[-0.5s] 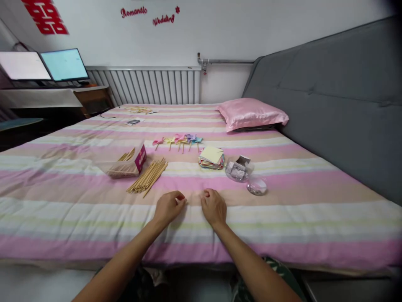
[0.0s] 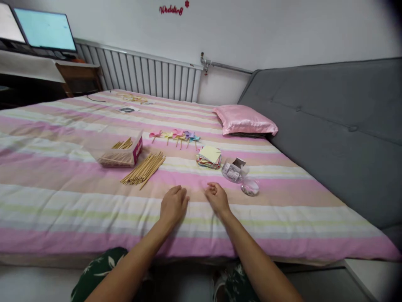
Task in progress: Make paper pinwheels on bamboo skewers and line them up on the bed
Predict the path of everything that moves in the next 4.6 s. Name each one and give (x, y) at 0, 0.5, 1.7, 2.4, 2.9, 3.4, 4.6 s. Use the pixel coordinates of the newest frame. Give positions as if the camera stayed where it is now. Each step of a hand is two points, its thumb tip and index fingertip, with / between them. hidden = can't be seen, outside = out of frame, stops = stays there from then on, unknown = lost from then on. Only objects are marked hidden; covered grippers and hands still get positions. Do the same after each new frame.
right hand: (207, 188)/(208, 184) (211, 159)/(212, 153) (202, 156)/(207, 148) (205, 151)/(207, 151) (203, 148)/(207, 151) unknown

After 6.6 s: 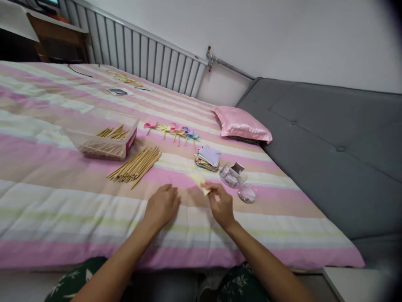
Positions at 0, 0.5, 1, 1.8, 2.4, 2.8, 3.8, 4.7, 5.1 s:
pale yellow paper square: (200, 181) (204, 207) (193, 206) (199, 206) (199, 206) (199, 206) (199, 206) (203, 196) (199, 203)
left hand: (178, 196)/(178, 194) (174, 193)/(172, 187) (177, 192)/(175, 186) (197, 213)/(198, 197) (198, 214)/(196, 197) (199, 214)/(196, 196) (190, 199)/(187, 183) (187, 187)/(186, 183) (191, 186)/(201, 193)
right hand: (211, 190)/(206, 187) (224, 216)/(217, 206) (209, 198)/(207, 184) (192, 210)/(198, 194) (192, 211)/(201, 195) (207, 200)/(212, 186) (214, 206)/(216, 196) (213, 199)/(213, 191) (209, 203)/(209, 191)

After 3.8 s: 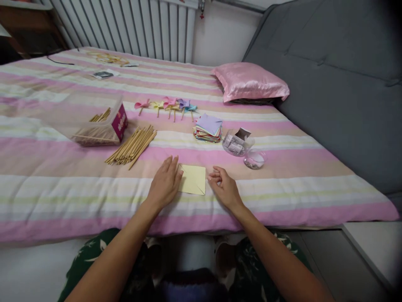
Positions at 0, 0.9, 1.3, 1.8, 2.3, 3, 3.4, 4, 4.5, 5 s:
pale yellow paper square: (192, 180) (194, 169) (188, 176) (186, 180) (186, 181) (194, 171) (194, 172) (185, 181) (187, 183) (187, 180)
left hand: (182, 173)/(179, 158) (174, 162)/(177, 158) (174, 159)/(191, 165) (187, 173)/(187, 171) (187, 174)/(188, 172) (183, 166)/(189, 173) (167, 157)/(189, 166) (183, 172)/(187, 169) (187, 178)/(189, 174) (187, 175)/(186, 172)
right hand: (210, 177)/(212, 167) (205, 170)/(206, 161) (200, 174)/(202, 162) (204, 169)/(202, 162) (206, 168)/(203, 162) (206, 169)/(205, 168) (204, 174)/(202, 174) (199, 184)/(195, 188) (202, 184)/(195, 187) (202, 177)/(205, 157)

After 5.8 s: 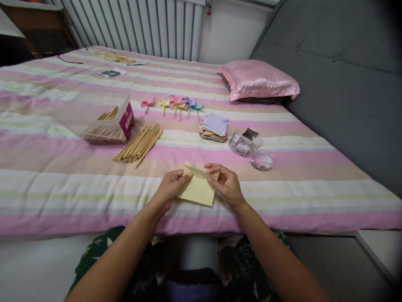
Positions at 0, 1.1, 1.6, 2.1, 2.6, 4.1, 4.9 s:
left hand: (196, 173)/(199, 176) (192, 171)/(193, 171) (198, 180)/(195, 174) (200, 182)/(198, 177) (198, 175)/(196, 176) (195, 176)/(195, 179) (197, 179)/(196, 183)
right hand: (208, 179)/(209, 175) (201, 183)/(206, 165) (205, 178)/(210, 166) (197, 185)/(206, 166) (201, 185)/(208, 164) (205, 188)/(205, 190) (201, 189)/(202, 193)

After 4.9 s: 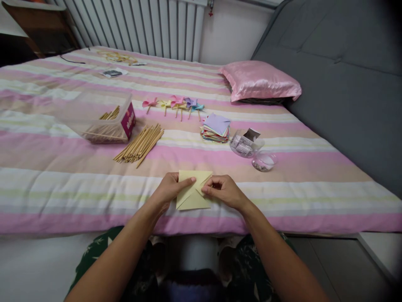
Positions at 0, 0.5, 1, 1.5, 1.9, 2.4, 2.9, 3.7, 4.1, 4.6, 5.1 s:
pale yellow paper square: (194, 189) (195, 188) (196, 188) (197, 187) (196, 183) (197, 183) (203, 194) (202, 196) (193, 178) stops
left hand: (198, 179)/(197, 183) (198, 180)/(199, 182) (200, 187)/(200, 182) (201, 186)/(198, 179) (199, 180)/(197, 173) (203, 182)/(199, 176) (199, 178)/(199, 191) (202, 195)/(202, 195) (193, 176)/(192, 175) (190, 174)/(190, 174) (193, 177)/(193, 177)
right hand: (202, 189)/(203, 193) (202, 189)/(206, 192) (202, 189)/(207, 192) (202, 187)/(207, 189) (202, 182)/(208, 163) (202, 183)/(201, 182) (206, 193)/(202, 188) (202, 195)/(199, 190) (219, 170)/(220, 161) (205, 188)/(200, 181) (202, 187)/(202, 186)

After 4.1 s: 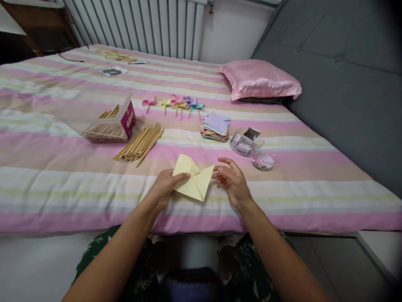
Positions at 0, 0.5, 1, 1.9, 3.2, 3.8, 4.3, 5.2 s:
pale yellow paper square: (193, 177) (191, 177) (193, 178) (195, 180) (196, 179) (198, 178) (200, 178) (201, 187)
left hand: (193, 175)/(192, 174) (190, 173)/(191, 173) (194, 176)/(194, 176) (197, 178)/(196, 179) (201, 178)/(199, 181) (199, 177)/(199, 176) (202, 177)/(201, 177) (202, 186)/(200, 181)
right hand: (219, 168)/(220, 160) (205, 187)/(200, 180) (202, 186)/(202, 185) (202, 182)/(206, 185) (202, 182)/(208, 184) (201, 180)/(214, 160) (202, 179)/(202, 177) (201, 186)/(200, 184)

